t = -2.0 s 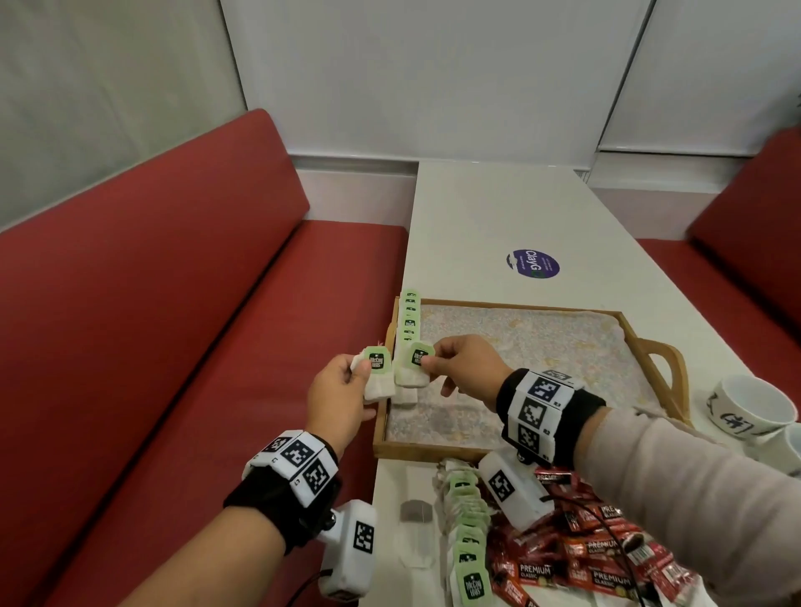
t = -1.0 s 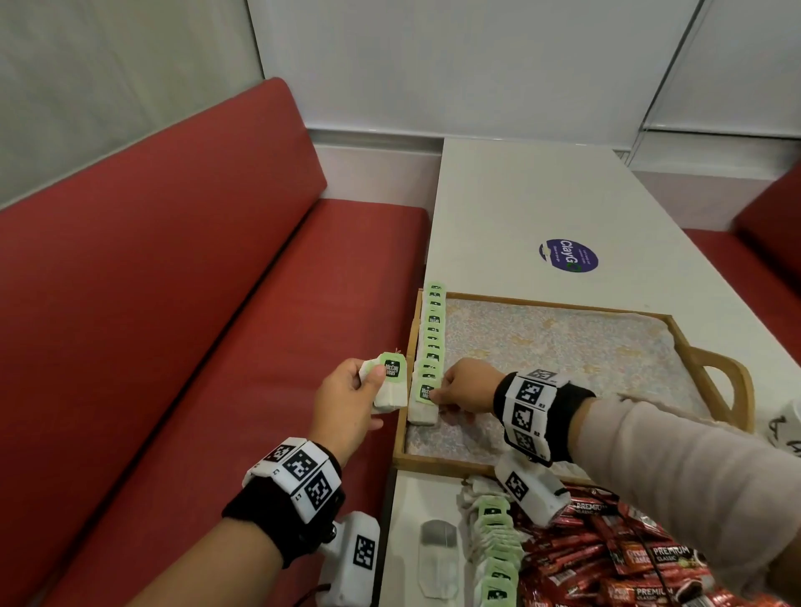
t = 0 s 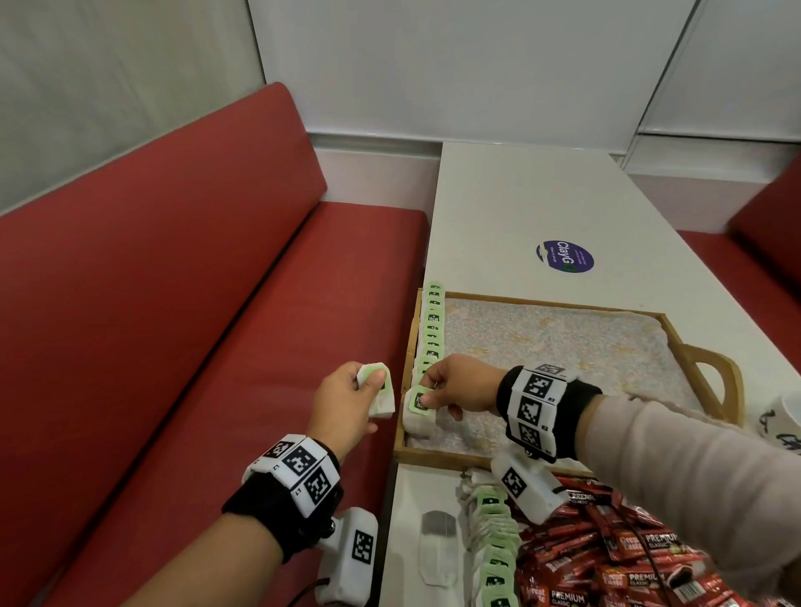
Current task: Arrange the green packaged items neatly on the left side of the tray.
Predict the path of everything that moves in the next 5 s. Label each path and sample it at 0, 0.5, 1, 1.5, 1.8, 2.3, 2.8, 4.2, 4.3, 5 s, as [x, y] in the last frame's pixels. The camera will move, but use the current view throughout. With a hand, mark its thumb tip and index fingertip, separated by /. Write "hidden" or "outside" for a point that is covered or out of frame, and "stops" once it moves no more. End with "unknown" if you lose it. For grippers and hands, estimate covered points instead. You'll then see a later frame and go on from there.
green-tagged tea bag: [378, 389] [386, 394] [412, 401] [418, 403] [425, 414] [430, 418] [431, 411] [430, 426] [430, 426] hidden
green-tagged tea bag: [438, 548] [438, 548] [438, 548] [438, 548] [438, 548] [438, 548] [438, 548] [441, 528] [437, 511] [436, 404]
left hand: [379, 370]/[382, 379] [389, 374]/[388, 382] [420, 385]/[416, 395] [427, 388]/[418, 396] [420, 403]/[408, 392] [427, 436]/[430, 421] [438, 427]/[432, 409] [444, 500]/[434, 494] [433, 481]/[426, 479] [408, 400]/[418, 411]
right hand: [418, 401]/[424, 403] [418, 395]/[433, 387] [419, 406]/[428, 395] [425, 408]/[428, 405] [431, 412]/[438, 414] [427, 412]/[443, 412] [439, 392]/[445, 394] [473, 434]/[477, 434] [474, 438]/[470, 432] [440, 402]/[447, 403]

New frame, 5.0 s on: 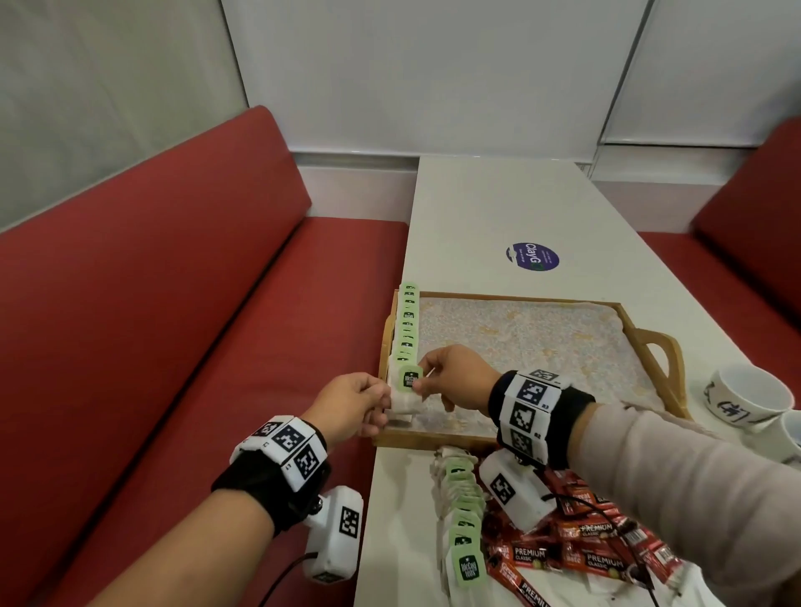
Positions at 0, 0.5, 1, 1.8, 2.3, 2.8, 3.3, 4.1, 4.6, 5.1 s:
green-tagged tea bag: [407, 387] [401, 404] [404, 398] [401, 408] [401, 408] [401, 408] [401, 408] [401, 408] hidden hidden
bunch of green-tagged tea bags: [466, 561] [466, 561] [466, 561] [459, 540] [459, 529] [468, 501] [469, 444] [427, 325] [397, 291] [398, 292]
green-tagged tea bag: hidden hidden hidden hidden hidden hidden hidden [450, 324] [441, 292] [430, 297]
left hand: [382, 385]/[391, 394] [384, 406]/[399, 408] [391, 409]/[413, 407] [469, 579]/[438, 519] [475, 577]/[452, 522] [477, 536]/[472, 530] [480, 471]/[478, 459] [434, 322]/[442, 311] [400, 279]/[408, 276] [402, 281]/[409, 277]
right hand: [411, 385]/[419, 387] [401, 411]/[408, 403] [412, 391]/[423, 384] [478, 517]/[472, 509] [490, 535]/[485, 507] [490, 548]/[490, 498] [477, 462]/[490, 471] [459, 322]/[463, 330] [453, 292]/[453, 295] [439, 296]/[438, 302]

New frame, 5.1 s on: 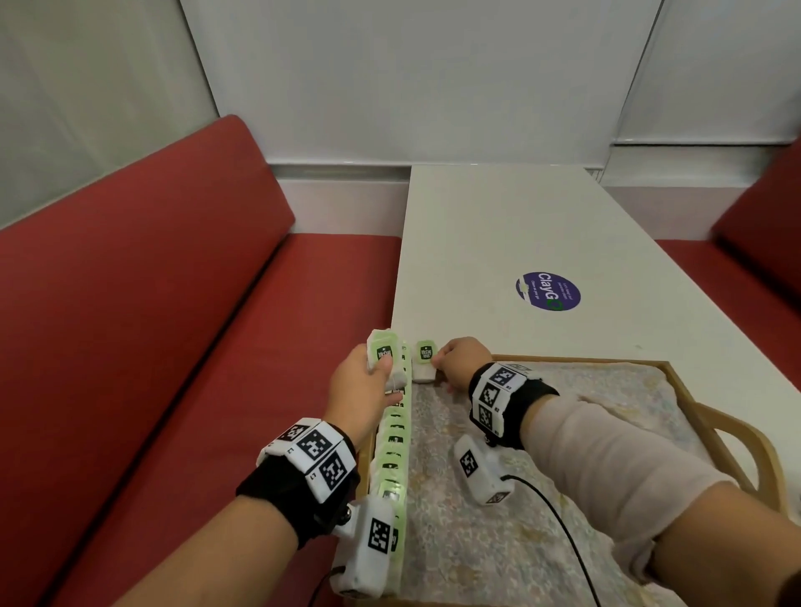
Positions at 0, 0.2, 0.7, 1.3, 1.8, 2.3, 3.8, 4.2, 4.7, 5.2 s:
bunch of green-tagged tea bags: [384, 355] [386, 357] [389, 356] [385, 354] [387, 356] [380, 354] [388, 349] [396, 347] stops
left hand: [385, 353]/[395, 350] [387, 354]/[397, 349] [397, 354]/[395, 351] [381, 350]/[393, 348] [383, 351]/[396, 352] [380, 368]/[388, 355] [381, 353]/[396, 352] [389, 350]/[406, 356] [388, 351]/[398, 357] [401, 359]/[404, 360]
right hand: [436, 359]/[436, 368] [435, 358]/[436, 368] [419, 340]/[418, 363] [441, 362]/[443, 370] [443, 371]/[442, 382] [442, 372]/[443, 381] [431, 382]/[444, 387] [430, 372]/[442, 375] [423, 351]/[422, 360] [419, 351]/[420, 358]

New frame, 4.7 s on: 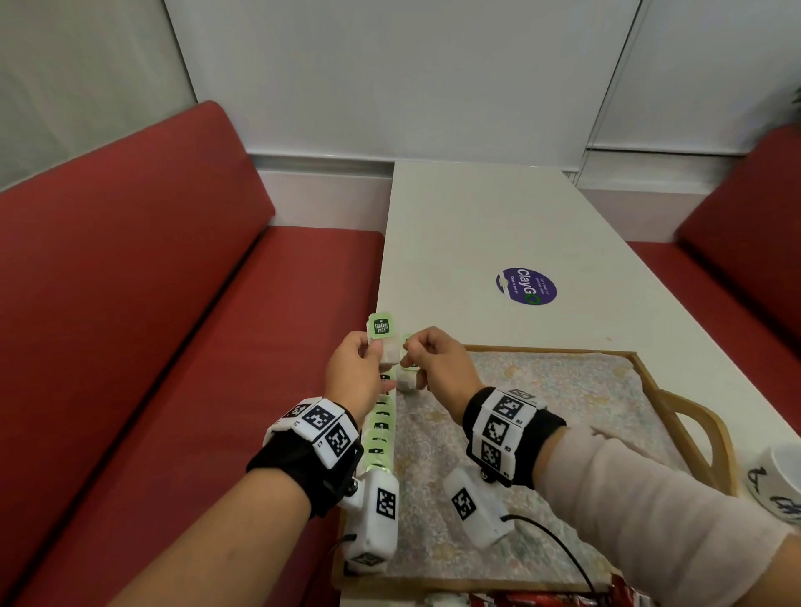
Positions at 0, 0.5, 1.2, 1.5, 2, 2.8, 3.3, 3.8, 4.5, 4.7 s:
bunch of green-tagged tea bags: [383, 335] [384, 335] [409, 376] stops
bunch of green-tagged tea bags: hidden hidden hidden hidden outside outside outside [465, 575] [439, 499] [428, 488]
left hand: [374, 340]/[384, 345] [387, 348]/[390, 348] [379, 354]/[379, 341] [378, 354]/[379, 342] [372, 357]/[378, 343] outside outside outside/[427, 582] [460, 557]/[472, 541] [447, 531]/[460, 520]
right hand: [409, 340]/[408, 348] [405, 340]/[406, 346] [411, 380]/[425, 382] [412, 372]/[429, 367] [401, 393]/[406, 383] outside outside outside [456, 541]/[470, 528] [438, 510]/[458, 509]

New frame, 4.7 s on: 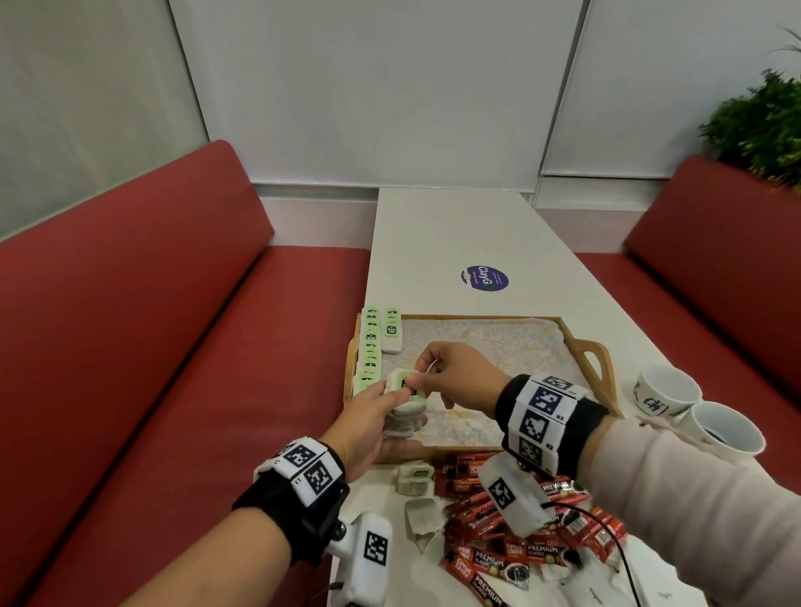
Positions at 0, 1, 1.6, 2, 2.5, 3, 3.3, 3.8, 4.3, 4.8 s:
bunch of green-tagged tea bags: [404, 400] [370, 394] [386, 389] [377, 388] [377, 383] [381, 383] [377, 379] [374, 376] [380, 371] [350, 340]
green-tagged tea bag: hidden [413, 354] [412, 359] [400, 353] [401, 351] [401, 351] [405, 349] [404, 344] [415, 340] [400, 338]
left hand: [410, 389]/[419, 386] [381, 354]/[388, 362] [410, 369]/[401, 365] [399, 363]/[394, 359] [398, 359]/[393, 349] [403, 363]/[393, 345] [398, 354]/[392, 342] [397, 351]/[391, 337] [402, 362]/[396, 343] [363, 301]/[359, 308]
right hand: [404, 377]/[417, 377] [416, 331]/[417, 344] [409, 335]/[409, 350] [419, 338]/[421, 344] [411, 362]/[417, 364] [404, 361]/[412, 366] [411, 365]/[414, 370] [433, 336]/[430, 377] [413, 326]/[417, 332] [401, 331]/[405, 334]

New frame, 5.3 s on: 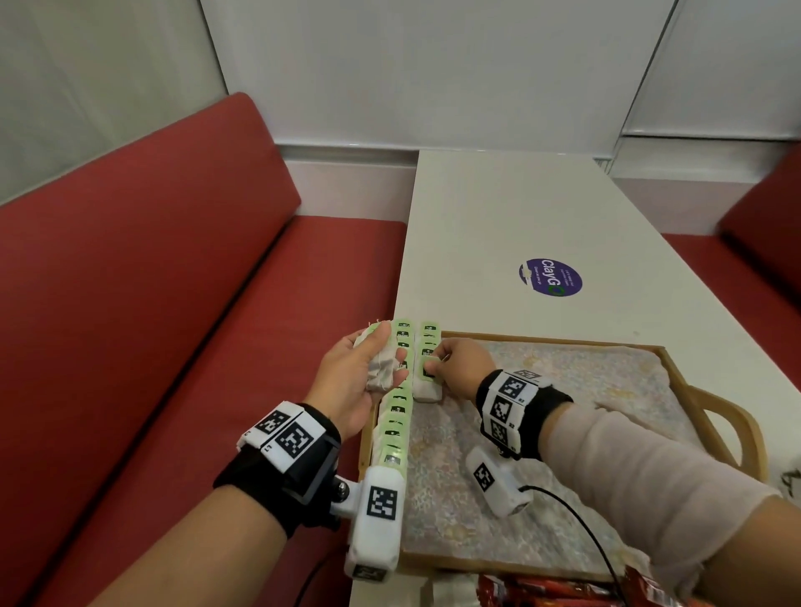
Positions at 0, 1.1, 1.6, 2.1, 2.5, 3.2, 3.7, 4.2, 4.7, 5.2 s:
bunch of green-tagged tea bags: [378, 358] [392, 368] [378, 361] [373, 363] [372, 362] [382, 368] [375, 368] [367, 367] [368, 369] [374, 368]
green-tagged tea bag: hidden [403, 344] [436, 337] [428, 392] [427, 388] [428, 390] [428, 390] hidden hidden hidden
green-tagged tea bag: hidden hidden hidden hidden hidden [388, 351] [429, 331] [428, 405] stops
left hand: [390, 322]/[388, 326] [405, 359]/[410, 341] [384, 346]/[383, 334] [376, 347]/[375, 333] [376, 347]/[377, 335] [394, 364]/[395, 337] [387, 363]/[380, 339] [379, 361]/[371, 337] [378, 360]/[373, 341] [375, 382]/[373, 341]
right hand: [423, 366]/[434, 367] [410, 318]/[412, 348] [438, 325]/[447, 337] [425, 386]/[438, 387] [424, 382]/[442, 377] [401, 333]/[404, 348] [435, 321]/[445, 332] [429, 399]/[443, 400] [426, 392]/[444, 385] [415, 350]/[416, 361]

